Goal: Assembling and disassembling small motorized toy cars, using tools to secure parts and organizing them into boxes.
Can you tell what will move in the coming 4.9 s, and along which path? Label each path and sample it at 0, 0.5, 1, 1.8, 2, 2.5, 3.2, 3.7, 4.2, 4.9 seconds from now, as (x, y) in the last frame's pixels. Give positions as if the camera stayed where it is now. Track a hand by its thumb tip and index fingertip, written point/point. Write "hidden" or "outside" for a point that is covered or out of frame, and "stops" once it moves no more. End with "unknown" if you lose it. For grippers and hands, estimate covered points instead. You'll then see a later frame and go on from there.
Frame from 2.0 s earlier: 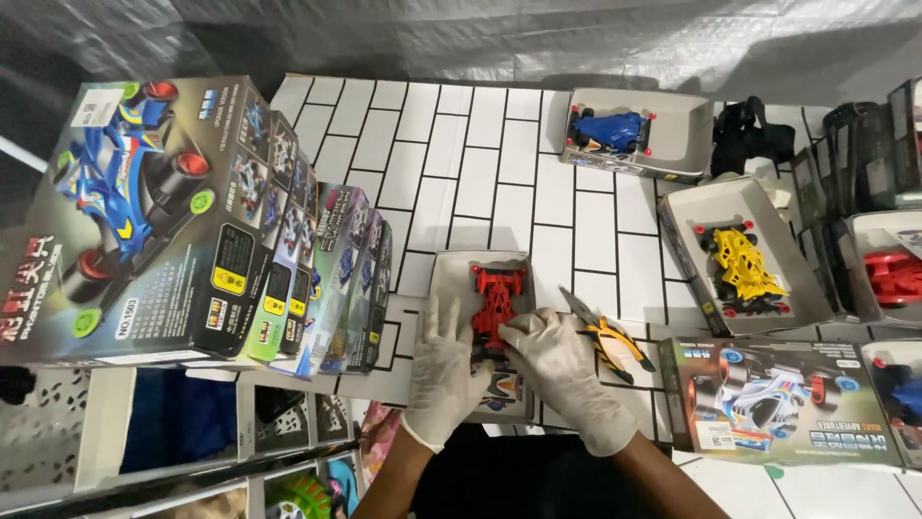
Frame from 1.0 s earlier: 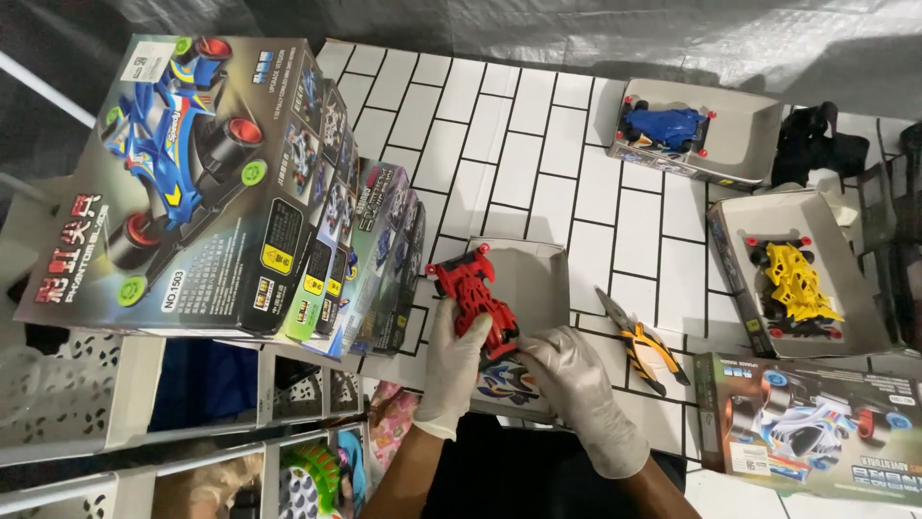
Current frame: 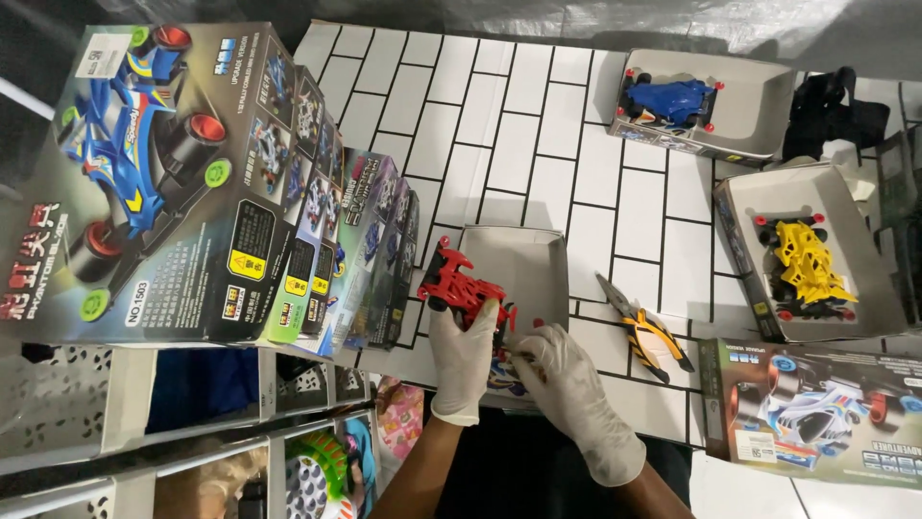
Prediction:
red toy car body shell: (462, 287) (476, 290) (520, 346) (512, 339) (521, 330) (531, 325) (507, 314) (471, 298) (474, 301) (458, 300)
black toy car chassis: (465, 300) (464, 296) (510, 339) (507, 328) (515, 321) (522, 324) (495, 315) (473, 308) (477, 311) (463, 310)
left hand: (494, 301)/(470, 276) (502, 318)/(478, 287) (522, 372)/(506, 346) (513, 365)/(502, 321) (519, 359)/(500, 327) (518, 362)/(502, 308) (514, 342)/(506, 338) (483, 307)/(470, 296) (495, 316)/(480, 296) (475, 311)/(458, 295)
right hand: (511, 358)/(517, 345) (535, 343)/(541, 329) (534, 298)/(538, 313) (544, 298)/(538, 292) (542, 306)/(543, 314) (547, 306)/(546, 317) (551, 311)/(552, 313) (515, 353)/(532, 341) (527, 342)/(534, 331) (540, 341)/(541, 332)

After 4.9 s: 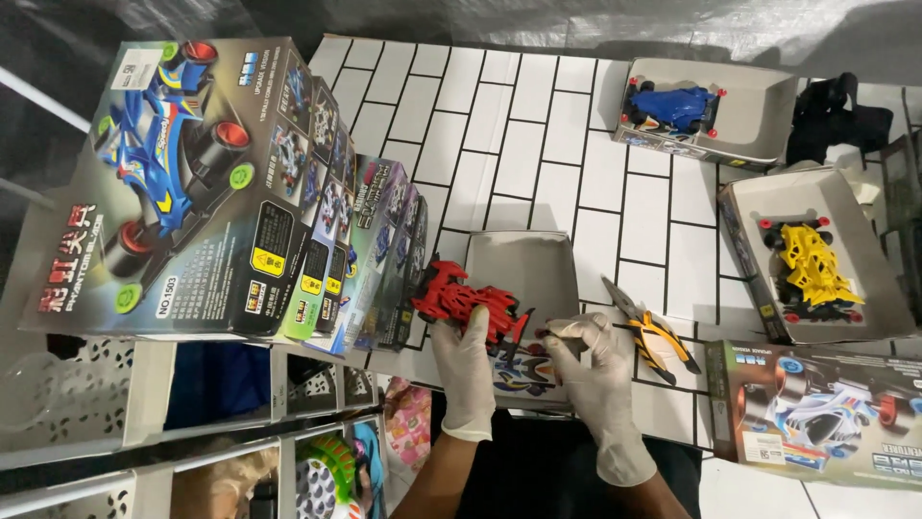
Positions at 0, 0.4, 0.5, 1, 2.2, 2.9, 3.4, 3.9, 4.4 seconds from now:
red toy car body shell: (465, 301) (472, 305) (473, 306) (490, 304) (490, 303) (489, 301) (493, 299) (567, 289) (519, 315)
black toy car chassis: (470, 311) (469, 312) (469, 312) (481, 303) (482, 302) (480, 301) (484, 304) (510, 308) (500, 296)
left hand: (482, 312)/(465, 297) (493, 320)/(485, 315) (499, 319)/(486, 305) (509, 317)/(481, 284) (504, 310)/(487, 284) (504, 311)/(491, 293) (517, 319)/(487, 288) (517, 330)/(510, 320) (533, 348)/(516, 319)
right hand: (546, 341)/(546, 332) (518, 341)/(524, 328) (518, 336)/(522, 328) (541, 336)/(537, 335) (523, 353)/(530, 333) (529, 336)/(527, 335) (537, 330)/(535, 327) (588, 322)/(592, 326) (552, 336)/(551, 338)

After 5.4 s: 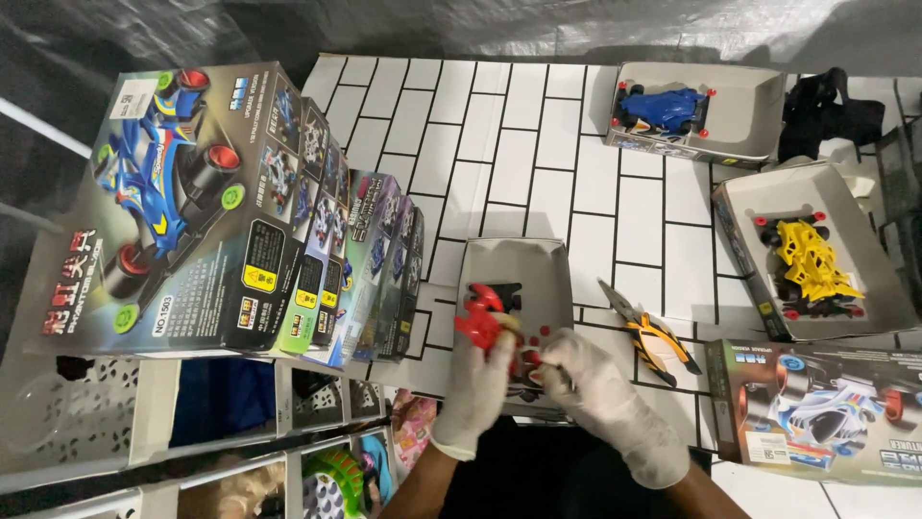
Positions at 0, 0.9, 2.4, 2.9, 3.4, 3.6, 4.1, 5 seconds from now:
red toy car body shell: (481, 320) (520, 292) (525, 292) (503, 299) (489, 298) stops
black toy car chassis: (498, 303) (488, 304) (467, 322) (459, 328) (490, 318) (489, 318) (480, 330) (452, 310)
left hand: (494, 329)/(508, 332) (532, 318)/(520, 314) (460, 338)/(458, 341) (451, 343)/(447, 344) (479, 347)/(479, 342) (485, 348)/(484, 350) (465, 339)/(465, 337) (465, 337)/(463, 321)
right hand: (563, 356)/(555, 368) (559, 339)/(569, 322) (549, 322)/(549, 284) (550, 287)/(544, 259) (491, 331)/(491, 319) (497, 331)/(493, 322) (530, 340)/(530, 314) (599, 329)/(575, 321)

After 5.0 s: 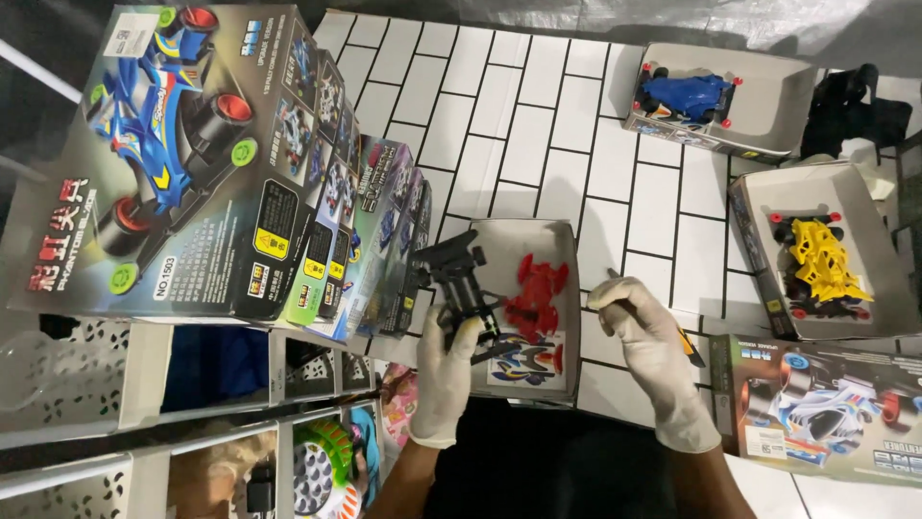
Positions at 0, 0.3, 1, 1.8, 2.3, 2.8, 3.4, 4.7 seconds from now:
black toy car chassis: (464, 294) (506, 296) (495, 309) (516, 293) (502, 289) stops
left hand: (476, 323)/(472, 305) (511, 335)/(506, 316) (512, 327)/(514, 340) (521, 307)/(499, 302) (543, 342)/(539, 335) (542, 347)/(538, 346) (542, 349)/(540, 345) (499, 341)/(501, 306)
right hand: (615, 322)/(588, 312) (522, 348)/(514, 341) (526, 352)/(515, 346) (583, 327)/(573, 309) (548, 341)/(550, 326) (548, 346)/(552, 335) (549, 348)/(555, 337) (561, 340)/(575, 305)

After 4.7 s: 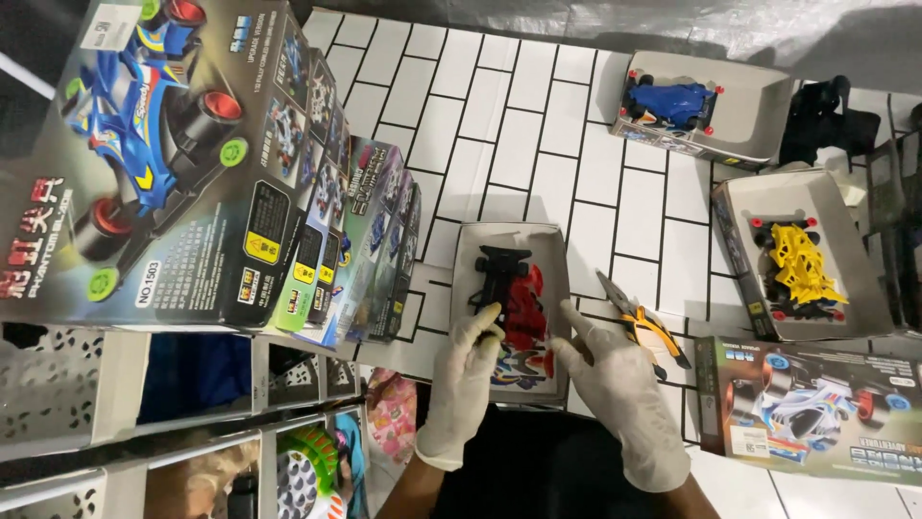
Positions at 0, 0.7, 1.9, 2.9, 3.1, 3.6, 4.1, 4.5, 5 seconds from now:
black toy car chassis: (496, 285) (496, 285) (495, 287) (474, 299) (480, 300) (516, 314) (509, 273) (508, 296) (497, 279)
small metal motor: hidden hidden hidden (517, 301) (517, 310) (589, 331) (590, 321) stops
left hand: (493, 340)/(494, 305) (528, 359)/(524, 357) (497, 330)/(468, 310) (499, 304)/(489, 303) (504, 305)/(492, 321) (524, 292)/(518, 299) (513, 289)/(501, 277) (516, 290)/(510, 283) (505, 296)/(495, 292)
right hand: (553, 339)/(566, 304) (534, 360)/(546, 343) (507, 314)/(522, 307) (510, 333)/(523, 284) (513, 327)/(531, 302) (564, 317)/(577, 312) (562, 316)/(563, 310) (566, 317)/(567, 302) (569, 320)/(582, 314)

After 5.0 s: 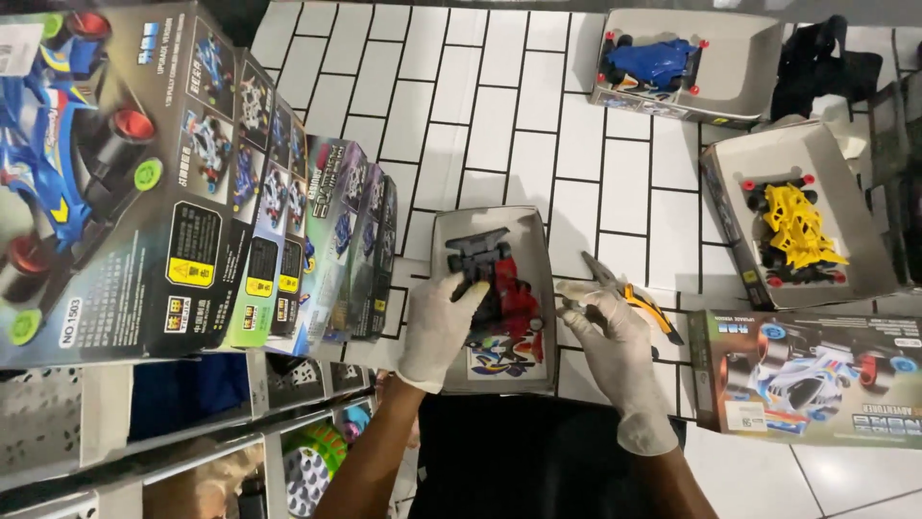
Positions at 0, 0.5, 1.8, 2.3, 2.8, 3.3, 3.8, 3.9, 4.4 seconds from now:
black toy car chassis: (480, 271) (489, 270) (489, 270) (489, 270) (489, 270) (489, 270) (493, 268) (495, 269) (502, 299)
orange-handled pliers: (631, 297) (631, 297) (566, 346) (548, 364) (625, 296) (611, 281) (628, 297) stops
small metal motor: (575, 306) (539, 312) (513, 312) (510, 322) hidden hidden hidden hidden hidden
left hand: (488, 288)/(479, 285) (533, 323)/(525, 300) (511, 317)/(513, 302) (498, 314)/(514, 317) (462, 237)/(446, 230) (481, 279)/(453, 276) (482, 287)/(465, 287) (485, 285)/(468, 287) (496, 300)/(483, 295)
right hand: (554, 309)/(567, 302) (524, 326)/(543, 315) (570, 372)/(580, 371) (548, 386)/(563, 386) (609, 325)/(630, 316) (589, 321)/(596, 303) (521, 277)/(519, 254) (519, 275)/(521, 254) (514, 264)/(524, 255)

